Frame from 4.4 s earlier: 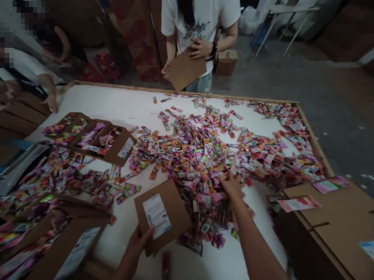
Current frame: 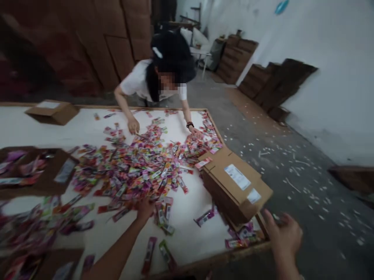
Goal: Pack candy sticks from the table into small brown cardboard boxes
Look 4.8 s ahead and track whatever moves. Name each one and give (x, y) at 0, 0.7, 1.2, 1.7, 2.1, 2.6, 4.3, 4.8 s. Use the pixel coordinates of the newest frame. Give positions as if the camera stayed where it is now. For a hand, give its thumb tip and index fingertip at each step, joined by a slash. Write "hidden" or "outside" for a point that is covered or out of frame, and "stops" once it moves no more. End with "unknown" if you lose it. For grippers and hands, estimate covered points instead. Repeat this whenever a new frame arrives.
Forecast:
small brown cardboard box with white label: (233, 176) (228, 178) (254, 184) (145, 235) (128, 248) outside (131, 208) (132, 212)
bunch of colorful candy sticks: hidden hidden hidden hidden hidden hidden (146, 179) (91, 235)
left hand: (156, 203)/(158, 205) (198, 169)/(197, 168) (216, 193)/(209, 179) unknown
right hand: (263, 209)/(275, 212) (255, 193)/(254, 194) unknown

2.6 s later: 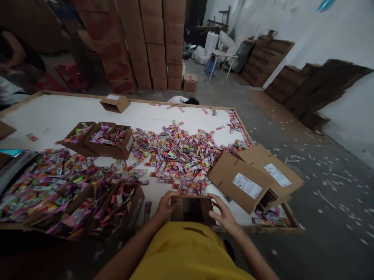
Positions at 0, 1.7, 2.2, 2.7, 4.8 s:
small brown cardboard box with white label: (192, 210) (174, 179) (180, 179) (188, 179) hidden
bunch of colorful candy sticks: hidden (186, 159) (166, 180) (187, 175) hidden
left hand: (179, 203)/(180, 197) (172, 180)/(169, 182) unknown
right hand: (208, 212)/(207, 195) (189, 156)/(187, 149) (183, 181)/(176, 180) (201, 150)/(203, 149) (191, 170)/(188, 165)

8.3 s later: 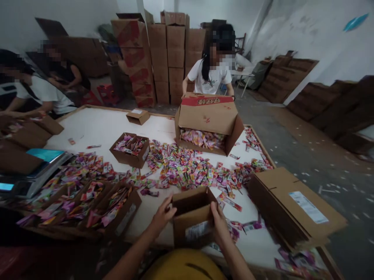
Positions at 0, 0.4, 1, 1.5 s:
small brown cardboard box with white label: (194, 217) (190, 224) (192, 226) (193, 233)
left hand: (174, 203)/(173, 191) (178, 224)/(174, 203) (184, 231)/(182, 223) (188, 249)/(196, 220)

